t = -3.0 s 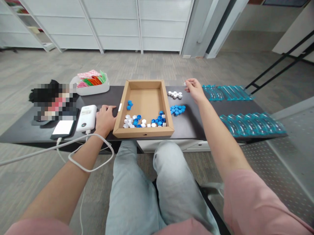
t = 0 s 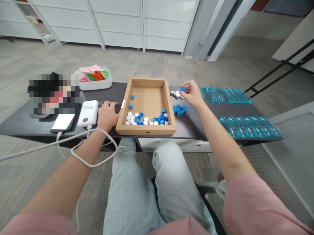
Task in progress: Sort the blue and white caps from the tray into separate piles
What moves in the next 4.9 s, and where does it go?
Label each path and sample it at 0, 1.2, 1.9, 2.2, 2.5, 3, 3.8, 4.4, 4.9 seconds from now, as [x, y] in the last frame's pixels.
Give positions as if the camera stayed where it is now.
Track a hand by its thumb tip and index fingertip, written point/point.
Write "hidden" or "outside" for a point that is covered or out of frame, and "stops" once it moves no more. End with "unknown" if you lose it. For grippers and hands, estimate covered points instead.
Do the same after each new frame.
blue hexagonal cap: [183, 89] [184, 107] hidden hidden hidden hidden hidden hidden hidden
blue hexagonal cap: [130, 106] [130, 106] [130, 106] [131, 107] [136, 105] [191, 98] [189, 109] stops
right hand: [178, 93]/[180, 88] [179, 100]/[180, 104] [181, 91]/[184, 97] [136, 109]/[135, 106] [137, 110]/[137, 106] [187, 100]/[192, 98] [190, 104]/[189, 105] [191, 100]/[192, 101] [133, 100]/[133, 96]

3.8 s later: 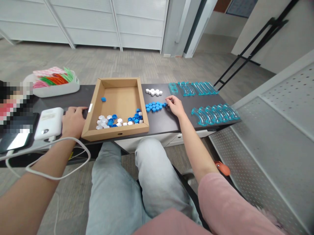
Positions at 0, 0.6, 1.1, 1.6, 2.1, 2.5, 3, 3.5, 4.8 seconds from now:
cardboard tray: [117, 109] [117, 109] [117, 109] [117, 109] [117, 109] [117, 109] [117, 109] [117, 107] [111, 105]
blue hexagonal cap: [104, 99] [104, 99] [106, 99] [149, 89] [165, 101] [165, 102] hidden hidden hidden
left hand: [96, 113]/[86, 109] [93, 113]/[89, 108] [93, 114]/[91, 108] [93, 113]/[90, 108] [89, 114]/[86, 109] stops
right hand: [165, 100]/[166, 101] [165, 95]/[167, 97] [108, 102]/[107, 98] [148, 93]/[150, 89] [166, 103]/[165, 100] [168, 102]/[163, 102] [165, 98]/[165, 101] [125, 134]/[129, 128] [123, 121]/[131, 116]

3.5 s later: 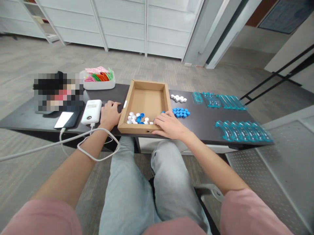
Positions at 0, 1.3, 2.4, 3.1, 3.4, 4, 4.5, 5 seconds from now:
blue hexagonal cap: hidden hidden [147, 106] [147, 106] [147, 106] [157, 97] [192, 117] [189, 116]
right hand: [150, 133]/[153, 128] [154, 121]/[160, 118] [156, 119]/[161, 116] [155, 134]/[159, 132] [151, 118]/[153, 119] [155, 101]/[155, 97] [189, 121]/[189, 116] [190, 118]/[193, 113]

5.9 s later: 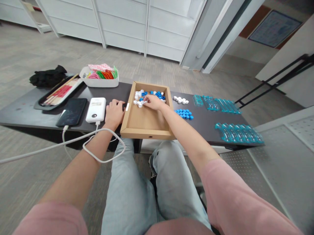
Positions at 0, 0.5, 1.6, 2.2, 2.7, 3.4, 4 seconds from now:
white hexagonal cap: [145, 102] [174, 86] [187, 100] [187, 100] hidden hidden hidden
white hexagonal cap: hidden [141, 105] [141, 105] [141, 105] [141, 105] [141, 107] [177, 98]
left hand: [124, 108]/[125, 104] [123, 108]/[124, 103] [119, 109]/[121, 105] [117, 99]/[119, 99] [127, 74]/[129, 77] [136, 79]/[136, 82] [133, 81]/[133, 82]
right hand: [146, 103]/[143, 102] [171, 89]/[169, 85] [185, 99]/[184, 99] [183, 97]/[181, 99] [181, 100]/[180, 102] [142, 108]/[140, 110] [176, 100]/[176, 97]

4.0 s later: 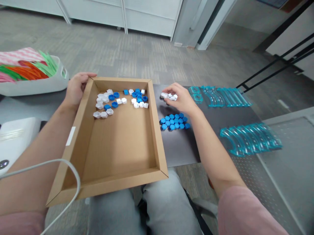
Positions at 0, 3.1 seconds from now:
right hand: [162, 99]/[163, 95] [149, 99]/[150, 99]

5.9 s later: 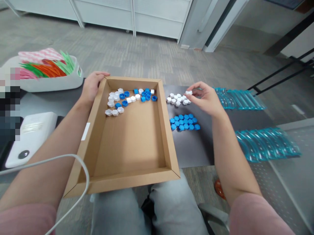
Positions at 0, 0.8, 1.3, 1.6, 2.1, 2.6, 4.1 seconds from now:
white hexagonal cap: [189, 93] [181, 103] [181, 104] [180, 106] [180, 105] [180, 103] hidden
right hand: [181, 96]/[184, 92] [179, 108]/[180, 103] [179, 107]/[181, 104] [179, 108]/[181, 106] [179, 107]/[179, 97] [171, 108]/[170, 93] [174, 93]/[172, 87]

